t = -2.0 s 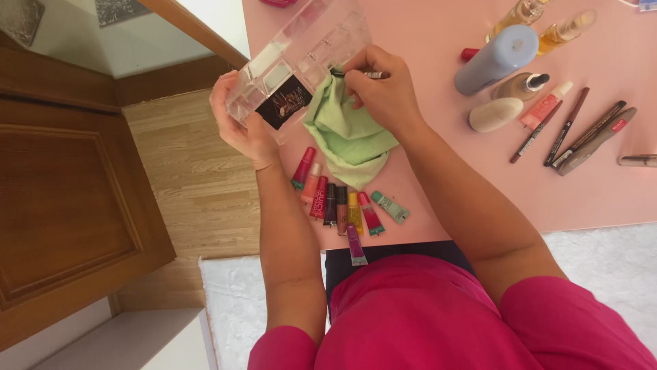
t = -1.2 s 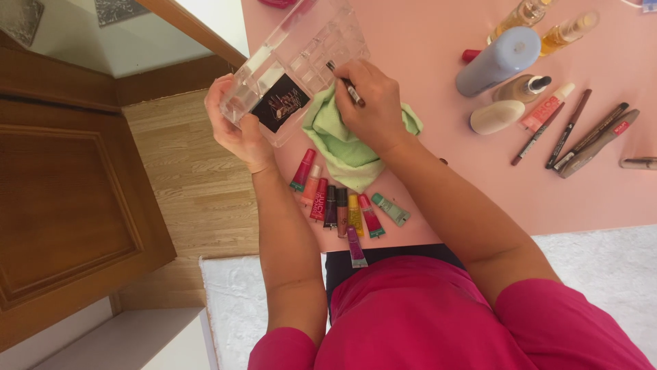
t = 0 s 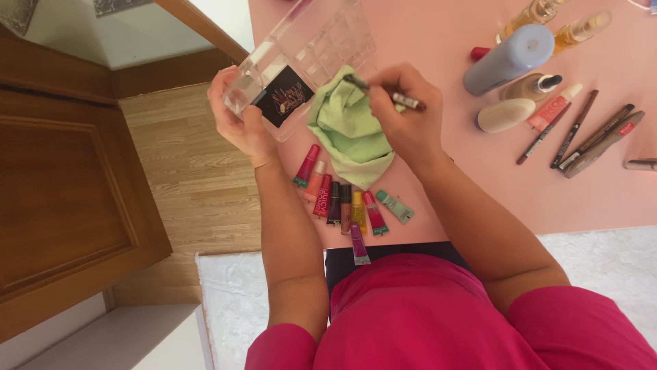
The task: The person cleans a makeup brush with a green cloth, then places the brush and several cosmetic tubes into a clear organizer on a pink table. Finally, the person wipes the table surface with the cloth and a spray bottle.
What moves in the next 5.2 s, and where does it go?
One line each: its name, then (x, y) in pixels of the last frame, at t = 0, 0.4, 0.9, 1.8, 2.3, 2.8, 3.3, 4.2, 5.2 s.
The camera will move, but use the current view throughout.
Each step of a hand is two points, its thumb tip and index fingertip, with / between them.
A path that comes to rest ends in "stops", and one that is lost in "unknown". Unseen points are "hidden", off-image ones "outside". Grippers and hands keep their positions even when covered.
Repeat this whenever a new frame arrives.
light green cloth: (350, 129) (351, 130) (350, 131) (351, 139) (350, 139) (354, 135) (352, 135) (353, 140) (355, 142)
brown makeup pencil with black tip: (386, 94) (382, 90) (350, 82) (342, 79) (336, 85) (335, 74) (334, 72) (346, 92) (348, 91)
right hand: (376, 90)/(371, 91) (374, 90)/(370, 87) (338, 82)/(334, 76) (326, 69)/(323, 73) (322, 70)/(316, 66) (333, 77)/(330, 76) (320, 71)/(316, 69) (334, 92)/(328, 82) (347, 94)/(340, 94)

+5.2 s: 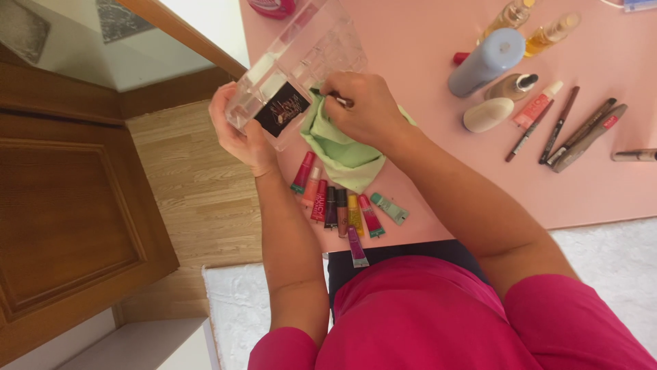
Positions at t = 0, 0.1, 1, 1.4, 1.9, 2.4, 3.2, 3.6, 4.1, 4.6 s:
brown makeup pencil with black tip: (336, 98) (344, 98) (329, 89) (362, 92) (356, 85) (374, 97) (334, 90) (339, 76) stops
left hand: (246, 113)/(236, 92) (251, 124)/(234, 91) stops
right hand: (335, 100)/(328, 101) (343, 102)/(333, 101) (326, 91)/(327, 89) (354, 92)/(348, 94) (352, 81)/(341, 80) (369, 93)/(366, 94) (329, 87)/(327, 84) (337, 79)/(334, 83) (333, 77)/(326, 81) (335, 78)/(328, 81)

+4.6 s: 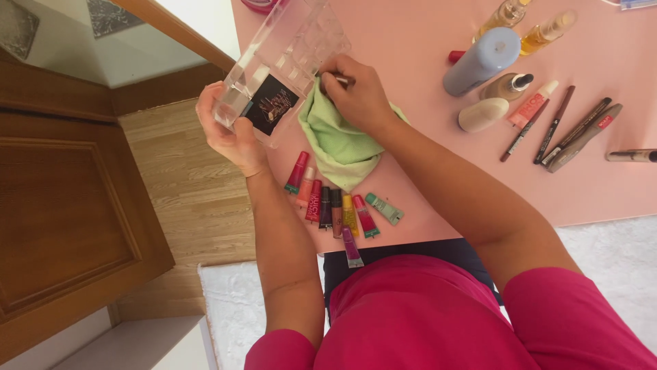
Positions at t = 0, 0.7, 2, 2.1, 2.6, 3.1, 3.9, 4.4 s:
brown makeup pencil with black tip: (336, 77) (347, 106) (322, 105) (323, 103) (338, 89) (355, 100) (366, 95) (346, 83)
left hand: (243, 124)/(223, 90) (236, 120)/(219, 93) (244, 122)/(226, 88) (244, 122)/(227, 89) (243, 123)/(224, 90) (231, 113)/(215, 93) (234, 125)/(219, 96) (235, 128)/(220, 97)
right hand: (329, 77)/(321, 80) (336, 108)/(325, 100) (319, 95)/(322, 100) (326, 95)/(329, 103) (329, 93)/(325, 95) (347, 100)/(341, 94) (353, 93)/(349, 91) (336, 82)/(333, 80)

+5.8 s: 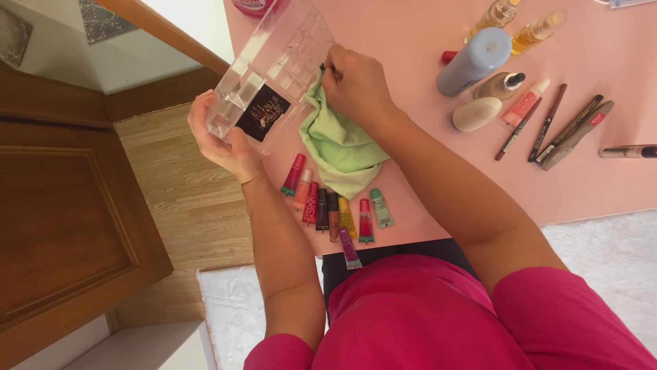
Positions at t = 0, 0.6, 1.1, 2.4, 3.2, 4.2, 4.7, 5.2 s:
clear plastic makeup organizer: (275, 74) (276, 76) (272, 77) (245, 93) (258, 81) stops
light green cloth: (342, 142) (342, 140) (340, 139) (335, 137) (337, 132) (336, 127) (334, 138) (332, 137)
brown makeup pencil with black tip: (332, 72) (364, 82) (355, 74) (346, 92) (332, 67) (350, 59) (321, 74) (311, 74)
left hand: (233, 135)/(216, 100) (233, 131)/(216, 99) (231, 132)/(214, 100) (208, 147)/(191, 119) (221, 140)/(202, 107) (224, 136)/(205, 105) (214, 124)/(203, 104) (196, 120)/(200, 104)
right hand: (332, 72)/(333, 74) (353, 83)/(350, 82) (346, 71)/(344, 65) (339, 89)/(334, 86) (327, 64)/(326, 65) (334, 56)/(334, 61) (304, 73)/(299, 74) (306, 77)/(300, 78)

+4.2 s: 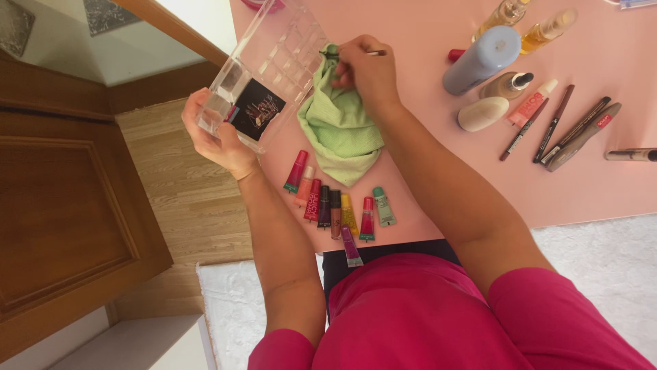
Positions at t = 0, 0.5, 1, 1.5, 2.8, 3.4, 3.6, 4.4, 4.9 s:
light green cloth: (340, 123) (339, 133) (338, 132) (337, 134) (336, 140) (335, 140) (333, 129) (338, 130) (339, 122)
brown makeup pencil with black tip: (356, 54) (327, 68) (317, 69) (316, 69) (309, 88) (323, 97) (335, 84) (334, 73) (376, 64)
left hand: (227, 129)/(209, 97) (218, 118)/(207, 97) (200, 113)/(204, 97) (226, 121)/(211, 95) (226, 126)/(209, 100) (213, 121)/(206, 98) (221, 128)/(203, 99) (225, 130)/(206, 95) (216, 126)/(198, 103)
right hand: (340, 50)/(340, 56) (309, 68)/(304, 68) (311, 72)/(306, 72) (306, 69)/(301, 71) (298, 75)/(295, 77) (307, 83)/(301, 76) (330, 83)/(324, 73) (325, 69)/(321, 68) (362, 57)/(360, 51)

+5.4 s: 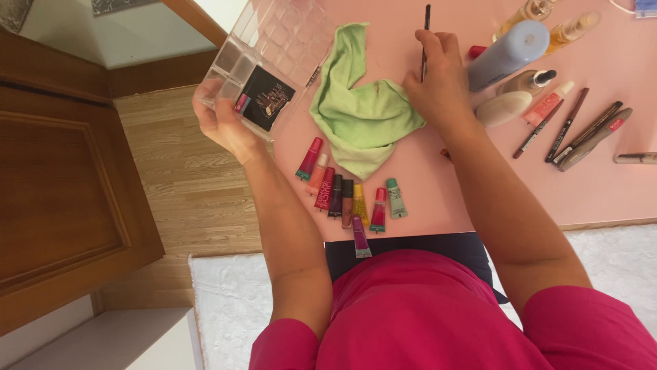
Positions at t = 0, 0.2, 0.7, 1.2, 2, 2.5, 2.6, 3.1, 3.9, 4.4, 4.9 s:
clear plastic makeup organizer: (270, 63) (279, 60) (332, 43) (371, 39) stops
light green cloth: (358, 111) (358, 111) (358, 111) (358, 111) (413, 139) (393, 129) stops
brown makeup pencil with black tip: (425, 44) (420, 41) (403, 100) (437, 125) outside (595, 110) (572, 109) (584, 108) outside outside outside
slim red-tipped lip pencil: (538, 128) (538, 128) (538, 128) (538, 128) (538, 128) (547, 116) (543, 115) (565, 116) outside hidden hidden
black and brown eyeliner pencil: (567, 125) (567, 125) (567, 125) (567, 125) (567, 125) (567, 125) (563, 118) (580, 119) outside hidden hidden
left hand: (229, 104)/(221, 88) (239, 100)/(228, 85) (273, 53)/(274, 33) (309, 32)/(313, 23) (416, 120)/(422, 101) (513, 143)/(512, 145) (514, 136)/(513, 131) (559, 135)/(554, 93) outside outside (556, 139)/(551, 135)
right hand: (416, 75)/(419, 34) (429, 65)/(413, 41) (408, 121)/(391, 115) (444, 147)/(427, 114) outside (589, 114)/(606, 141) (568, 110)/(577, 131) (574, 119)/(572, 133) outside (402, 43)/(395, 24) (555, 158)/(549, 156)

